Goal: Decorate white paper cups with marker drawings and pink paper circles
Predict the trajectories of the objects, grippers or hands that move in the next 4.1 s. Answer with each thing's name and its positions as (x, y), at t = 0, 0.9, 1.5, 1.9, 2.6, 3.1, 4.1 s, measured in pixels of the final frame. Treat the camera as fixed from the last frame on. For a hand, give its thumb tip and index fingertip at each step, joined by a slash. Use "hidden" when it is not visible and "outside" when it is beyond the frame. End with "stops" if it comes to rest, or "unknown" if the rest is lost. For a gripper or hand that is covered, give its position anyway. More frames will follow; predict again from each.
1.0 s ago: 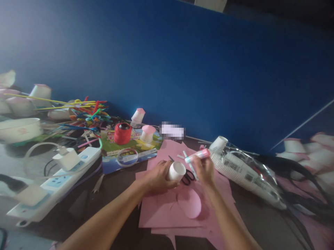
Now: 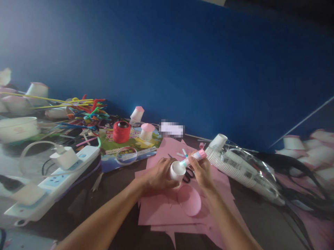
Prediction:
pink and white glue stick: (194, 158) (195, 157) (190, 160) (193, 160) (194, 157) (193, 161) (182, 158)
right hand: (190, 156)/(189, 160) (192, 156)/(192, 154) (184, 161)/(187, 158) (188, 159)/(188, 164) (191, 154)/(189, 157) (187, 161)/(187, 162) (176, 161)/(177, 155)

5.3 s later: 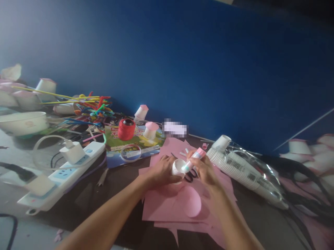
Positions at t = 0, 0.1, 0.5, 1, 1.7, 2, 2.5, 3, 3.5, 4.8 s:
white paper cup: (178, 168) (179, 167) (178, 167) (174, 162) (176, 162) (176, 164) (176, 164) (175, 163) (173, 161) (181, 172)
pink and white glue stick: (193, 160) (195, 158) (203, 153) (201, 149) (202, 148) (202, 142) (195, 136) stops
pink paper circle: (189, 203) (189, 203) (189, 203) (189, 203) (189, 203) (189, 203) (189, 203) (189, 203) (189, 203) (203, 161)
left hand: (180, 178)/(179, 168) (180, 177)/(179, 168) (180, 177)/(178, 165) (177, 170)/(174, 157) (176, 170)/(174, 160) (176, 172)/(174, 163) (175, 174)/(174, 163) (175, 170)/(174, 162) (174, 170)/(172, 160) (181, 182)/(182, 168)
right hand: (191, 158)/(190, 159) (191, 157)/(191, 158) (208, 147)/(199, 149) (196, 152)/(199, 142) (202, 150)/(200, 149) (198, 144)/(200, 144) (193, 139)/(194, 138) (196, 149)/(194, 148) (199, 159)/(195, 161) (210, 161)/(209, 164)

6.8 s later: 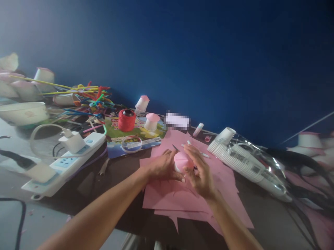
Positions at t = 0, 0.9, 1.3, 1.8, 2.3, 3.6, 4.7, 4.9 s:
white paper cup: (180, 166) (179, 166) (184, 162) (182, 165) (185, 165) stops
pink paper circle: (182, 159) (180, 160) (191, 153) (197, 150) (201, 153) (200, 153) (194, 153) (194, 154)
left hand: (185, 184)/(181, 158) (186, 183)/(184, 163) (185, 182)/(182, 156) (182, 181)/(183, 159) (188, 167)/(193, 157) (187, 156)/(189, 161) (183, 150)/(186, 158) (183, 150)/(186, 158)
right hand: (185, 166)/(185, 149) (180, 167)/(177, 156) (193, 157)/(190, 148) (199, 153)/(196, 145) (211, 146)/(197, 147) (209, 149)/(194, 143) (201, 151)/(192, 147) (199, 151)/(191, 146)

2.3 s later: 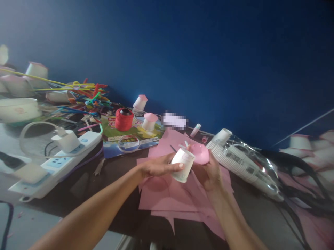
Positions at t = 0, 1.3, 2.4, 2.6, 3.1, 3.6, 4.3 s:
pink paper circle: (199, 153) (198, 153) (192, 154) (191, 154) (191, 153) (192, 155) (189, 155)
left hand: (186, 167)/(190, 158) (185, 157)/(186, 161) (180, 150)/(183, 159) (180, 150)/(183, 158) (180, 148)/(186, 161) (181, 149)/(189, 163) (181, 150)/(186, 159)
right hand: (209, 147)/(194, 147) (207, 149)/(192, 144) (198, 151)/(190, 147) (196, 151)/(189, 146) (203, 149)/(194, 142) (197, 151)/(189, 147) (194, 151)/(186, 147)

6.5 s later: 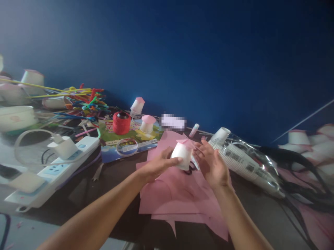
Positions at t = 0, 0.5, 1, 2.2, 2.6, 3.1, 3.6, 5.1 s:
white paper cup: (182, 156) (176, 150) (186, 151) (192, 149) (174, 139) (162, 127) (156, 126) (155, 124)
pink paper circle: (185, 144) (181, 143) (195, 142) (199, 139) (180, 130) (166, 121) (159, 120) (155, 118)
black-handled scissors: (190, 167) (190, 167) (190, 167) (190, 167) (190, 167) (190, 167) (190, 167) (182, 161)
left hand: (183, 158)/(186, 151) (183, 161)/(173, 144) (185, 166)/(175, 141) (177, 165)/(177, 153) (175, 174)/(173, 167) (174, 176)/(172, 169) (174, 176)/(172, 169) (161, 152)/(162, 155)
right hand: (216, 148)/(204, 140) (183, 161)/(186, 143) (193, 154)/(190, 146) (197, 153)/(194, 146) (178, 143)/(178, 136) (163, 131)/(165, 126) (157, 128)/(159, 123) (187, 165)/(183, 161)

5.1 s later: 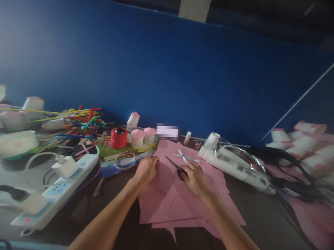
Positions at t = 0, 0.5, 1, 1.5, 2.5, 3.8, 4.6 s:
black-handled scissors: (178, 169) (186, 164) (194, 157) (196, 162) (190, 165) (200, 165) (200, 167)
clear tape ring: (125, 160) (125, 160) (125, 160) (125, 160) (125, 160) (168, 176) (167, 179)
left hand: (157, 163)/(158, 165) (164, 177)/(160, 170) (156, 168)/(159, 167) (153, 165)/(156, 168) (157, 163)/(160, 163) (173, 190)/(175, 167) (165, 194)/(172, 168)
right hand: (183, 172)/(178, 169) (191, 168)/(189, 160) (197, 161)/(197, 163) (198, 168)/(194, 161) (191, 167)/(189, 161) (200, 169)/(201, 161) (201, 167)/(200, 160)

